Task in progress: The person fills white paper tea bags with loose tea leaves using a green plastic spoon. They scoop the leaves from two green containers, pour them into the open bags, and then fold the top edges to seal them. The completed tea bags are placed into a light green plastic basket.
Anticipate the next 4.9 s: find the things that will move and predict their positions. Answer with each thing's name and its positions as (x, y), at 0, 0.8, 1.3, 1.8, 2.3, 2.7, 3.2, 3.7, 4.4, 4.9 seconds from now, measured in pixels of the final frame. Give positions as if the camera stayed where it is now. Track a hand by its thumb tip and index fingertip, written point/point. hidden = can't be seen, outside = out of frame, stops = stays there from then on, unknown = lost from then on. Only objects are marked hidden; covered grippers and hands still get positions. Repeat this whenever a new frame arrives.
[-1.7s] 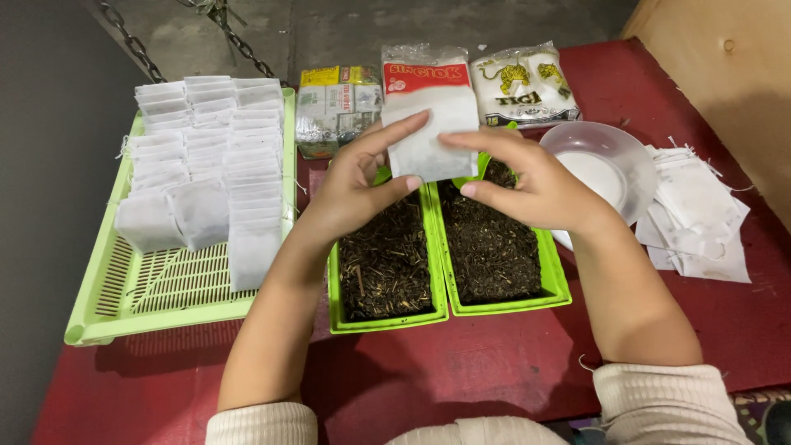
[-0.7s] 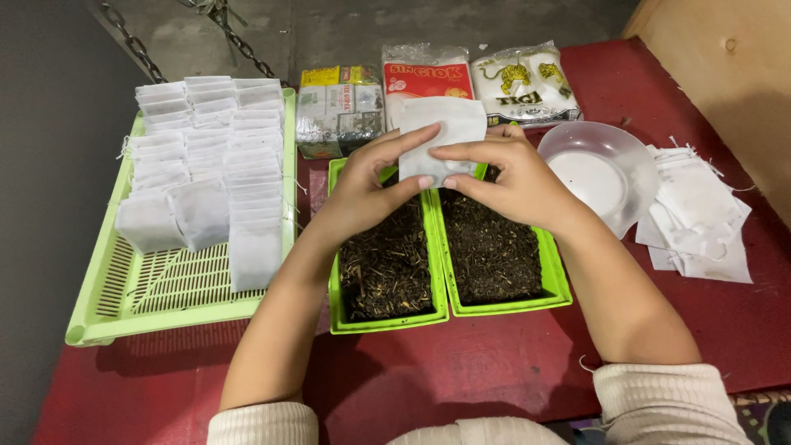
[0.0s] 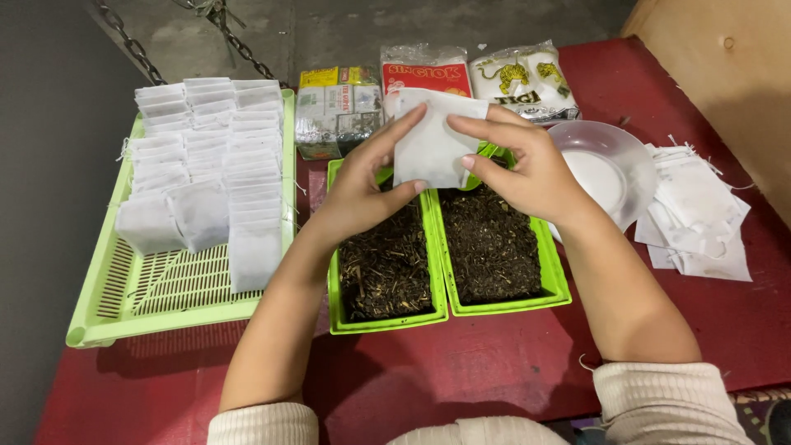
filled white paper tea bag: (436, 138) (426, 181) (432, 142) (428, 170) (571, 138) (589, 165) stops
left hand: (422, 187)/(424, 106) (414, 154)/(408, 125) (453, 198)/(442, 121) (427, 164)/(433, 162) (429, 175)/(435, 142) (445, 199)/(456, 171) (539, 265)/(547, 208) (552, 251)/(559, 200) (549, 252)/(555, 201) (550, 259)/(557, 201)
right hand: (475, 160)/(462, 124) (436, 210)/(419, 181) (445, 200)/(424, 171) (449, 174)/(453, 99) (587, 145)/(590, 110) (617, 162)/(615, 125) (610, 175)/(605, 146) (602, 183)/(596, 154) (603, 186)/(598, 159) (603, 188)/(596, 162)

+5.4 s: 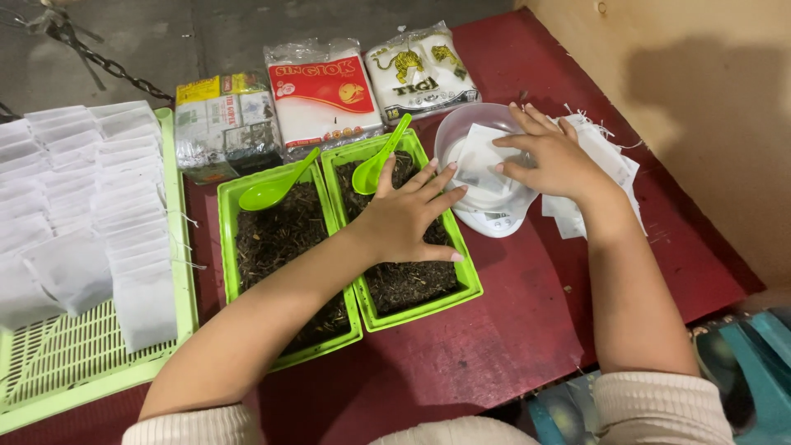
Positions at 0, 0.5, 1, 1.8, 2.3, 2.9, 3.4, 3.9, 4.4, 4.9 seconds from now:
filled white paper tea bag: (486, 157) (486, 157) (486, 157) (488, 159) (487, 155) (490, 161) (490, 161) (490, 164) (434, 137) (291, 211)
left hand: (463, 260)/(462, 193) (459, 247)/(454, 184) (441, 253)/(438, 185) (422, 260)/(420, 196) (415, 261)/(413, 198) (417, 263)/(414, 201) (417, 265)/(415, 202) (418, 264)/(406, 207) (416, 219)/(388, 132) (292, 209)/(293, 202)
right hand: (504, 173)/(494, 146) (504, 158)/(499, 133) (507, 155)/(502, 131) (513, 146)/(508, 131) (505, 136)/(513, 139) (518, 122)/(521, 111) (506, 139)/(506, 125) (508, 143)/(507, 135) (458, 147)/(463, 149) (317, 209)/(322, 196)

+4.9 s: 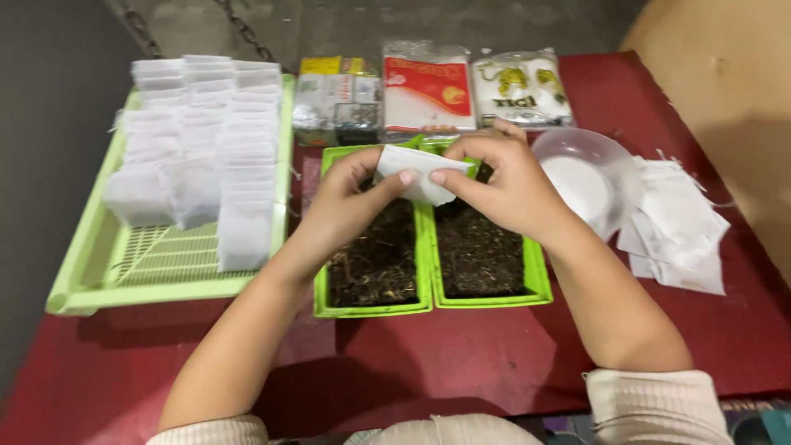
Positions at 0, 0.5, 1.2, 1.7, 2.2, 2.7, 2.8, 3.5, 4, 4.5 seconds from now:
filled white paper tea bag: (420, 173) (308, 192) (241, 237) (254, 244) (243, 248) (241, 243) (241, 242) stops
left hand: (416, 173)/(416, 168) (291, 217)/(293, 207) (220, 267)/(225, 254) (236, 269)/(224, 260) (221, 226)/(220, 223) (220, 221)/(228, 209) (222, 220)/(227, 209) (337, 220)/(328, 174) (451, 241)/(441, 178) (429, 228)/(415, 172)
right hand: (435, 179)/(442, 169) (336, 173)/(333, 165) (255, 213)/(262, 213) (272, 207)/(272, 197) (265, 269)/(264, 265) (262, 257)/(261, 250) (259, 260)/(263, 251) (373, 226)/(367, 193) (662, 157)/(647, 133) (665, 181)/(651, 174)

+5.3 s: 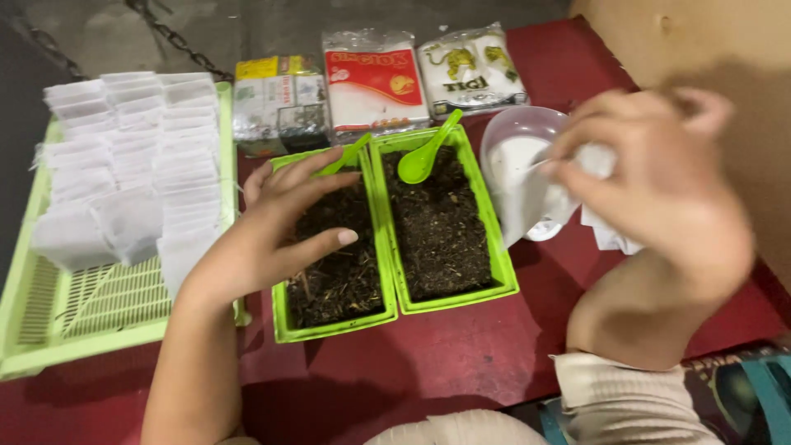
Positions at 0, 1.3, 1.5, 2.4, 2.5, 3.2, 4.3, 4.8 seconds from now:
empty white paper tea bag: (525, 201) (373, 247) (364, 235) (366, 222) (369, 218) (366, 216) (359, 211) (373, 225)
left hand: (347, 240)/(359, 183) (351, 238)/(357, 235) (362, 247)/(357, 239) (349, 234)/(355, 221) (349, 235)/(356, 222) (350, 233)/(348, 216) (338, 216)/(340, 214) (351, 232)/(351, 224)
right hand: (543, 163)/(548, 175) (382, 233)/(373, 233) (373, 231)/(379, 231) (375, 233)/(374, 226) (377, 232)/(384, 228) (366, 227)/(374, 225) (370, 227)/(385, 223) (385, 218)/(388, 220)

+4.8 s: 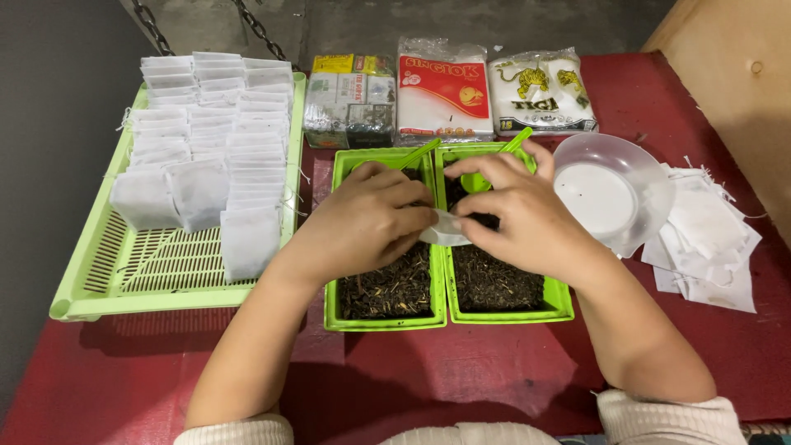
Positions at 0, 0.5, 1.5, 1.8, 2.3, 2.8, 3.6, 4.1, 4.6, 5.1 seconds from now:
empty white paper tea bag: (445, 229) (434, 232) (435, 214) (435, 217) (438, 240) (444, 228) (432, 243) (432, 232) (430, 240) (430, 228)
left hand: (423, 232)/(425, 224) (426, 240)/(432, 219) (417, 207)/(434, 192) (405, 209)/(419, 209) (432, 234)/(431, 216) (437, 224)/(424, 211) (417, 232)/(436, 206) (412, 215)/(425, 203) (408, 214)/(418, 207) (415, 218)/(442, 193)
right hand: (457, 223)/(459, 226) (446, 226)/(452, 225) (451, 228)/(452, 224) (452, 228)/(458, 225) (459, 224)/(464, 222) (465, 232)/(477, 228) (453, 244)/(459, 246) (455, 231)/(458, 235) (450, 238)/(457, 243) (454, 235)/(458, 236)

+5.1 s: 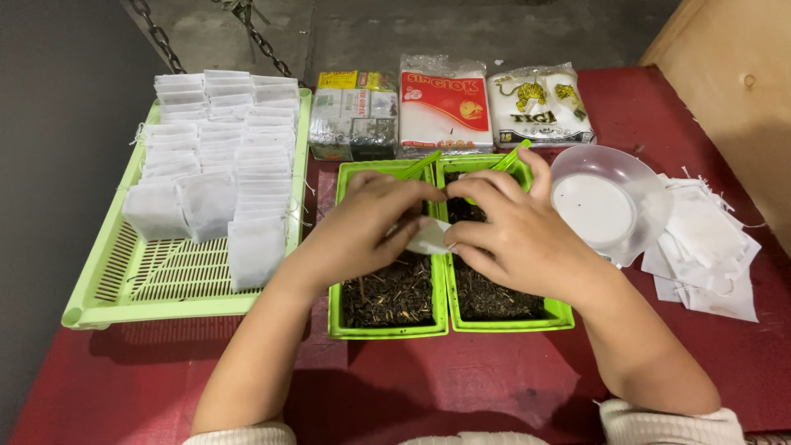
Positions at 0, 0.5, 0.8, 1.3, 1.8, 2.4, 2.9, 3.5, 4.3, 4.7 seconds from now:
empty white paper tea bag: (430, 236) (441, 237) (425, 242) (436, 218) (429, 215) (420, 206) (422, 209) stops
green plastic spoon: (504, 163) (504, 163) (504, 163) (504, 163) (504, 163) (489, 180) (485, 195) (492, 201) (514, 186) (537, 207)
left hand: (416, 227)/(442, 203) (423, 227)/(433, 218) (424, 214)/(438, 209) (444, 245)/(449, 167) (432, 243)/(442, 179) (434, 231)/(432, 177) (436, 233)/(435, 179) (436, 232)/(435, 182) (438, 232)/(440, 185) (438, 232)/(441, 187)
right hand: (454, 243)/(458, 244) (453, 238)/(460, 233) (454, 251)/(453, 246) (450, 232)/(441, 226) (467, 207)/(459, 194) (512, 165)/(508, 150) (497, 177)/(490, 134) (505, 195)/(521, 193) (527, 184)/(544, 181) (548, 199)/(564, 198)

